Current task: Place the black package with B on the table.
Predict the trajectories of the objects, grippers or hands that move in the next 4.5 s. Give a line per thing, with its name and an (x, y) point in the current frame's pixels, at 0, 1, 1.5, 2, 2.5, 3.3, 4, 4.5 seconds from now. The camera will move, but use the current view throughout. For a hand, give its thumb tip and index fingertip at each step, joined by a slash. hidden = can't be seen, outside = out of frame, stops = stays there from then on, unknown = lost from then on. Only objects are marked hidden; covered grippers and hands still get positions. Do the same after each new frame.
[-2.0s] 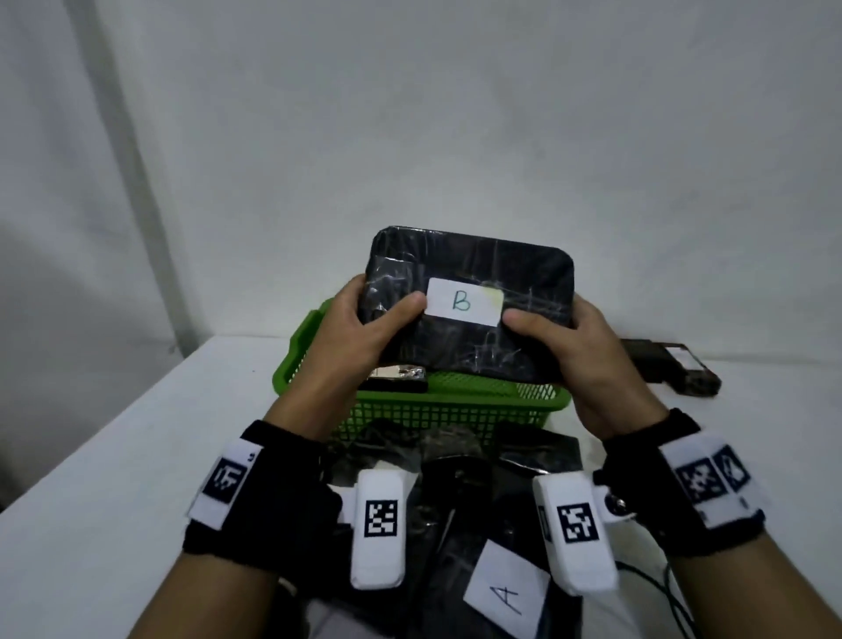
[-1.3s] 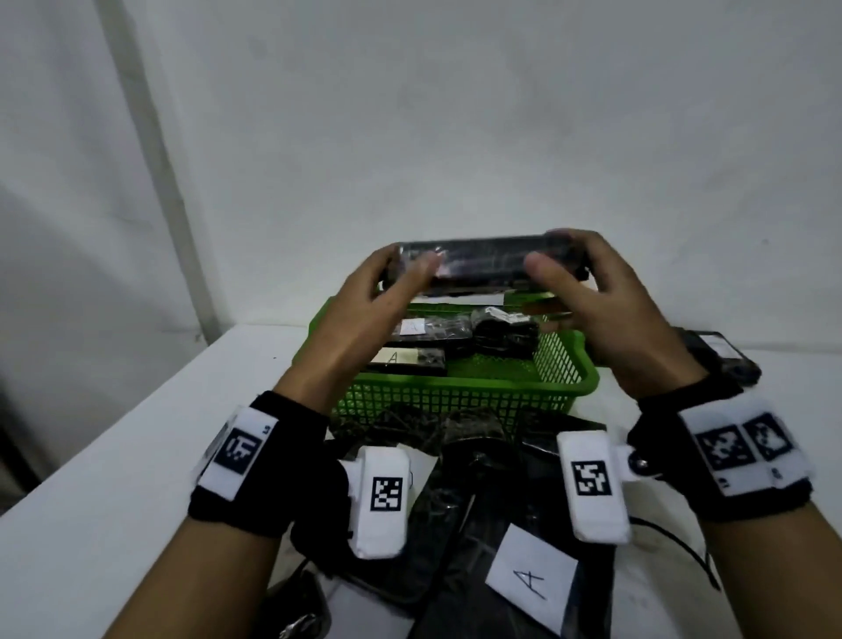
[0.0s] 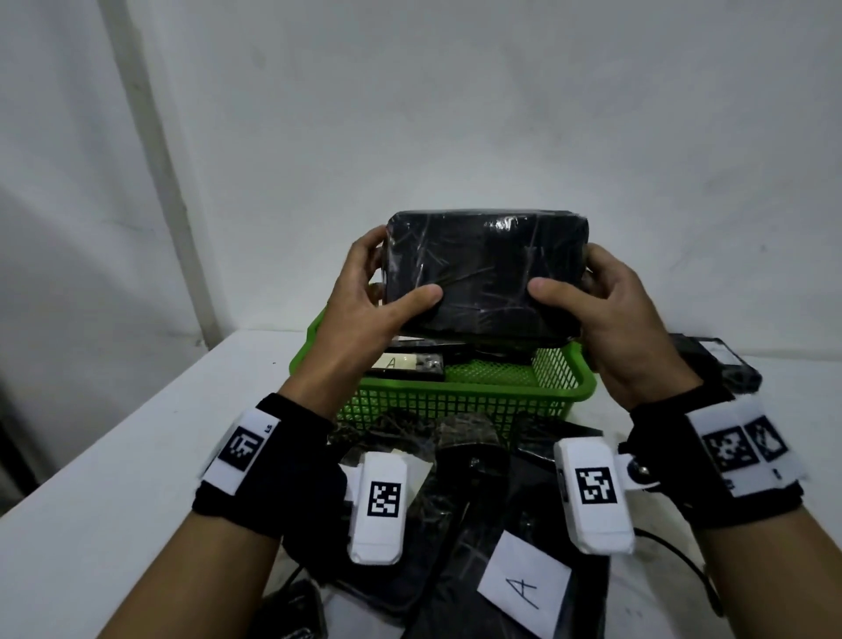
black package with green B label: (485, 274) (476, 274) (478, 283) (482, 301) (457, 268) (550, 260) (525, 271) (477, 281)
left hand: (437, 281)/(397, 229) (387, 274)/(392, 241) (412, 263)/(398, 225) (449, 248)/(474, 229) (472, 266)/(457, 250) (535, 315)/(508, 244) (476, 336)/(487, 262) (465, 272)/(461, 238)
right hand: (526, 287)/(536, 252) (532, 295)/(544, 232) (540, 281)/(561, 245) (474, 315)/(516, 205) (479, 325)/(501, 218) (542, 292)/(563, 222) (537, 262)/(538, 195) (531, 246)/(520, 208)

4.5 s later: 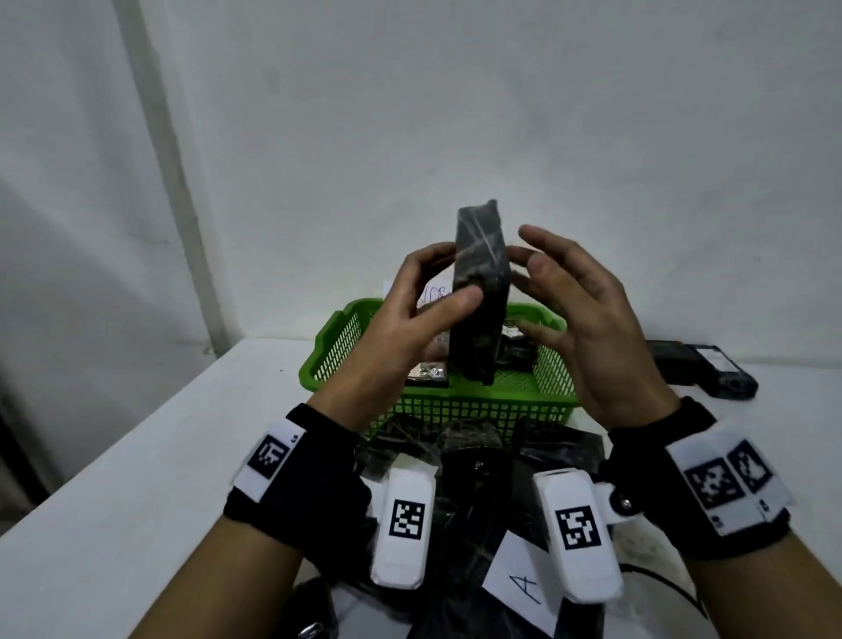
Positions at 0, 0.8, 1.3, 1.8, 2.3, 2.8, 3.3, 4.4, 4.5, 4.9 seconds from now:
black package with green B label: (480, 292) (466, 297) (481, 297) (568, 287) (692, 372) (672, 410) (658, 398) stops
deep black package with B label: (410, 494) (410, 494) (410, 494) (410, 494) hidden hidden hidden (318, 501) (287, 476) (386, 298)
left hand: (468, 284)/(464, 251) (437, 240)/(428, 206) (468, 292)/(443, 244) (499, 218)/(500, 207) (711, 398)/(679, 404) (682, 432)/(657, 434) (627, 332)/(623, 351) (300, 444)/(319, 414) (269, 416)/(298, 384) (336, 271)/(324, 251)
right hand: (530, 260)/(519, 224) (486, 374)/(471, 253) (506, 362)/(488, 284) (607, 326)/(607, 277) (723, 380)/(727, 375) (695, 422)/(699, 416) (645, 350)/(651, 356) (352, 455)/(355, 373) (354, 428)/(367, 339) (456, 303)/(447, 287)

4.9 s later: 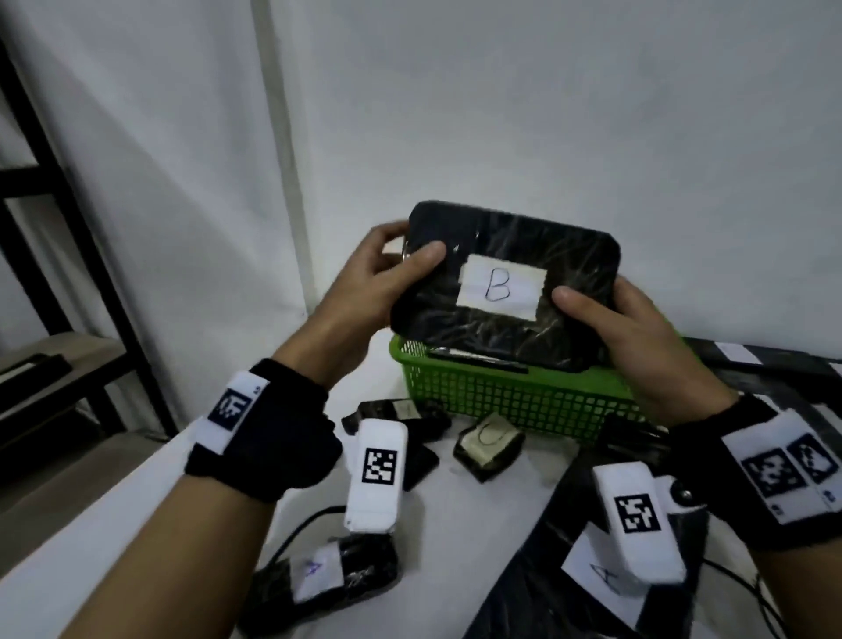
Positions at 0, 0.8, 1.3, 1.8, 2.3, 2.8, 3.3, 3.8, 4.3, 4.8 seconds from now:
deep black package with B label: (505, 286) (601, 287) (610, 280) (604, 286) (592, 298) (585, 304) (617, 292) (598, 287) (600, 286) (624, 284)
left hand: (441, 254)/(428, 233) (548, 286)/(534, 259) (548, 262)/(539, 250) (534, 247)/(519, 232) (535, 293)/(507, 238) (537, 266)/(505, 238) (516, 245)/(507, 242) (531, 294)/(505, 235) (554, 259)/(523, 231) (544, 222)/(567, 233)
right hand: (558, 292)/(546, 274) (618, 288)/(627, 267) (657, 256)/(653, 250) (677, 251)/(688, 264) (627, 300)/(627, 276) (600, 302)/(637, 264) (625, 311)/(671, 263) (612, 305)/(685, 230) (590, 302)/(652, 210) (582, 292)/(610, 229)

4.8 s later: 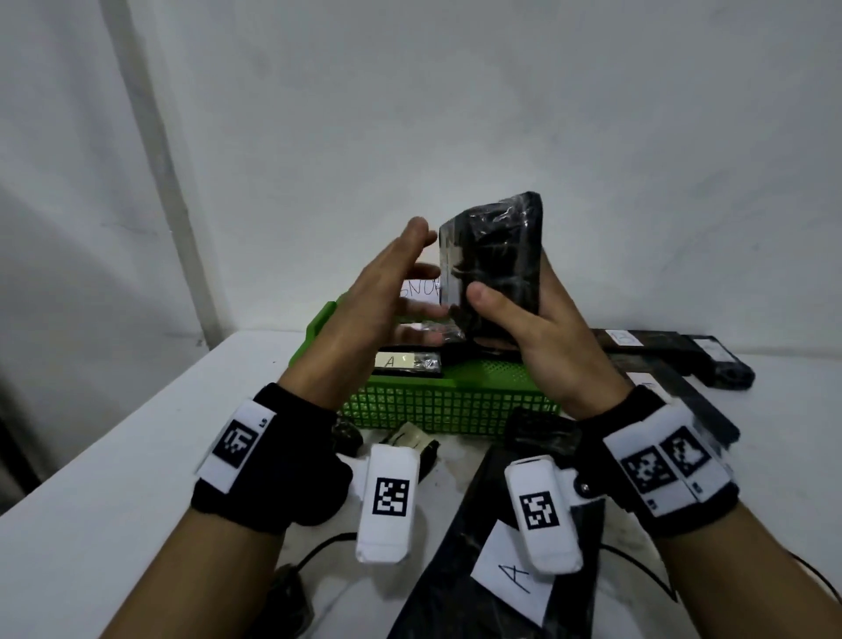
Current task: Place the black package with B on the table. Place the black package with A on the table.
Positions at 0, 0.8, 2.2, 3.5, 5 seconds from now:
deep black package with B label: (492, 270) (503, 264) (473, 287) (529, 218) (780, 390)
left hand: (422, 216)/(451, 229) (488, 305)/(471, 228) (467, 292)/(414, 216) (536, 181)/(518, 198) (713, 361)/(694, 378)
right hand: (468, 285)/(491, 224) (491, 287)/(529, 210) (493, 302)/(516, 279) (625, 199)/(603, 175) (750, 318)/(757, 329)

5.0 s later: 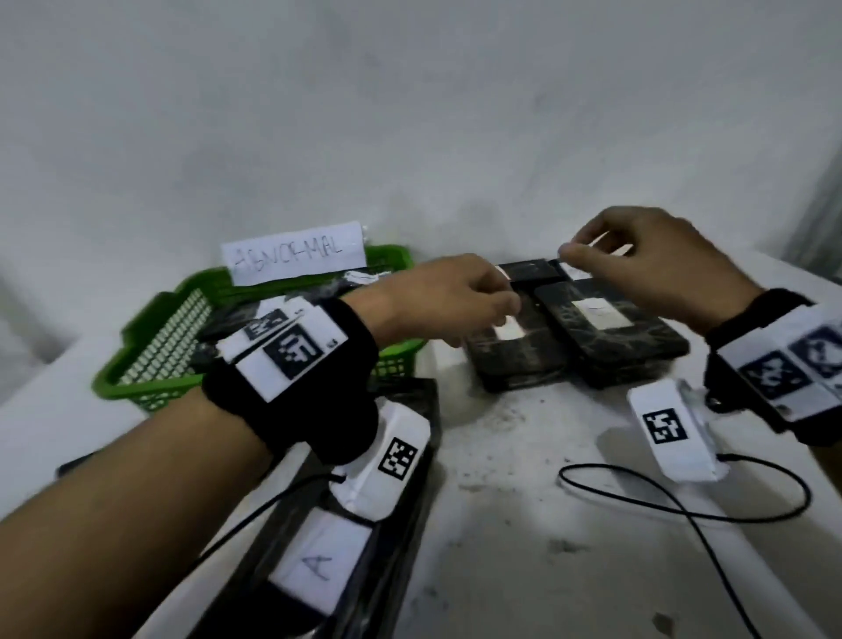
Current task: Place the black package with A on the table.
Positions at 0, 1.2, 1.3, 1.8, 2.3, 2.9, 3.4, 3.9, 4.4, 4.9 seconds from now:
long black package with A label: (326, 547) (185, 458) (186, 363) (242, 218) (247, 238) (251, 249) (249, 254) (284, 253) (269, 258) (273, 250)
left hand: (522, 300)/(515, 316) (192, 421)/(174, 349) (144, 320)/(129, 262) (170, 233)/(184, 221) (164, 244)/(168, 217) (177, 238)/(143, 223) (133, 208)/(134, 230) (194, 255)/(167, 212) (144, 207)/(161, 228) (208, 245)/(168, 221)
right hand: (557, 248)/(571, 255) (270, 366)/(266, 362) (284, 284)/(277, 290) (327, 201)/(331, 179) (324, 245)/(347, 198) (326, 225)/(365, 186) (362, 195)/(388, 208) (367, 229)/(395, 202) (347, 265)/(372, 166) (356, 220)/(386, 191)

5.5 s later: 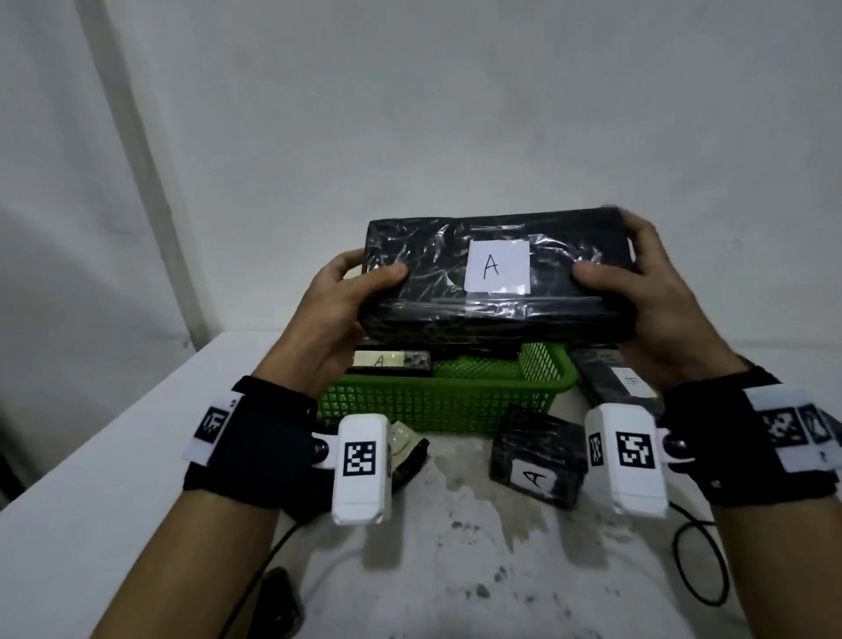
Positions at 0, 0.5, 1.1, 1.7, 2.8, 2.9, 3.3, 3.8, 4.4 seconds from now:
long black package with A label: (497, 275) (502, 259) (495, 295) (491, 248) (522, 250) (505, 264) (494, 271) (468, 263) (484, 243)
left hand: (406, 271)/(389, 258) (395, 235)/(412, 228) (438, 233)/(468, 242) (476, 319)/(464, 286) (457, 273)/(471, 265) (457, 259)/(458, 270) (446, 248)/(450, 227) (460, 290)/(448, 254) (469, 297)/(443, 224)
right hand: (572, 269)/(595, 204) (584, 263)/(611, 233) (486, 333)/(506, 245) (519, 260)/(526, 230) (543, 269)/(518, 222) (514, 319)/(508, 205) (492, 305)/(512, 205) (520, 240)/(528, 205) (488, 300)/(491, 237)

